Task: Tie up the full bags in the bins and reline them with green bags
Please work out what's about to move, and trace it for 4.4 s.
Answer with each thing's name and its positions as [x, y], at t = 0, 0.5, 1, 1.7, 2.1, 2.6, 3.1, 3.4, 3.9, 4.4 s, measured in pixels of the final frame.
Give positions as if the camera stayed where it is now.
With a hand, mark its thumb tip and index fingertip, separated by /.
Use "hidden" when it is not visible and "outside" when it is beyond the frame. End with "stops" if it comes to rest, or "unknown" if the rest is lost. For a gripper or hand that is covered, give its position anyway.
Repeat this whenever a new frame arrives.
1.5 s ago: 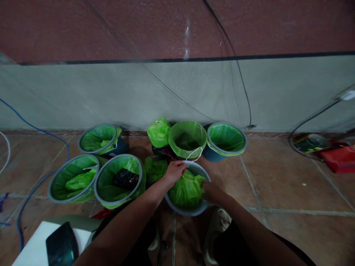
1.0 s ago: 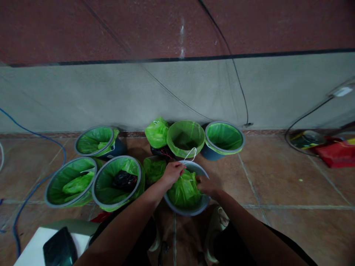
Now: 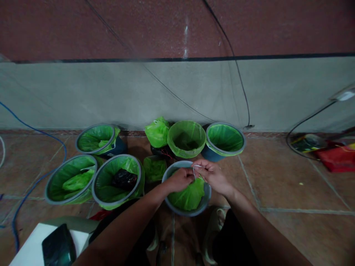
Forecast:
left hand: [195, 179]/[196, 184] [192, 169]/[192, 178] [190, 176]/[193, 177] [193, 179]/[198, 176] [192, 174]/[191, 177] [189, 173]/[190, 176] [186, 170]/[188, 173] [190, 174]/[192, 179] [188, 174]/[185, 180] [191, 167]/[189, 171]
right hand: [194, 167]/[192, 170] [192, 175]/[190, 166] [193, 178]/[198, 186] [193, 179]/[189, 179] [196, 172]/[193, 174] [214, 154]/[211, 160] [201, 164]/[200, 168] [192, 167]/[194, 178] [195, 168]/[197, 176] [191, 168]/[191, 172]

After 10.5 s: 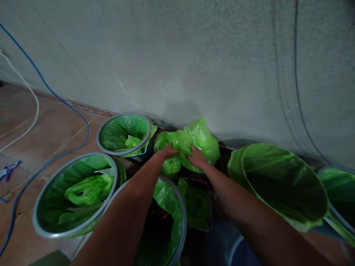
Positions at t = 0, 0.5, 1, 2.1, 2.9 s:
right hand: [188, 157]/[192, 147] [197, 162]/[201, 150] outside [191, 187]/[191, 187] unknown

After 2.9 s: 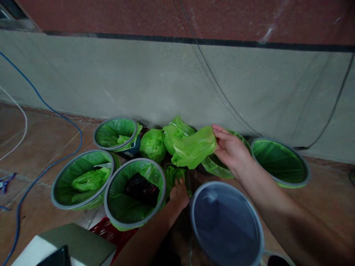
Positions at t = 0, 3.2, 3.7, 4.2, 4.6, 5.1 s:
empty green bin liner: hidden [254, 202] [256, 209] [226, 186] [254, 191] outside
left hand: [187, 195]/[182, 178] [209, 168]/[196, 158] [182, 159]/[187, 152] [194, 162]/[198, 153] [251, 191]/[243, 174] [232, 198]/[226, 176]

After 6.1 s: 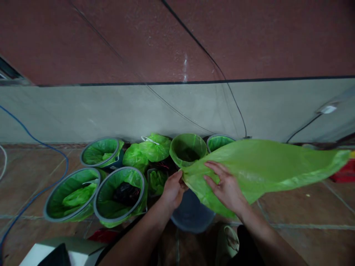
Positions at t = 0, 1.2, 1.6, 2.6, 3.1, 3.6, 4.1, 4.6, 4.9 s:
empty green bin liner: [255, 170] [246, 176] [243, 173] [214, 162] [208, 162] [216, 161] [291, 187] [287, 189] [272, 189]
right hand: [205, 176]/[203, 165] [207, 168]/[203, 170] [206, 168]/[200, 167] [212, 186]/[202, 177] [262, 171]/[258, 161] [253, 166]/[256, 161] [223, 178]/[220, 165] [205, 179]/[203, 166] [209, 186]/[207, 175]

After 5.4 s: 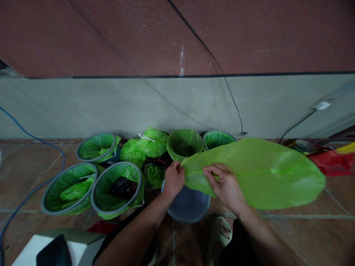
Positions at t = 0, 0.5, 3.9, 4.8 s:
empty green bin liner: [255, 173] [247, 180] [192, 200] [188, 201]
left hand: [185, 170]/[184, 168] [177, 156]/[180, 159] [174, 222]/[172, 219] [166, 184]/[167, 183]
right hand: [205, 172]/[203, 175] [207, 168]/[205, 170] [223, 197]/[219, 189] unknown

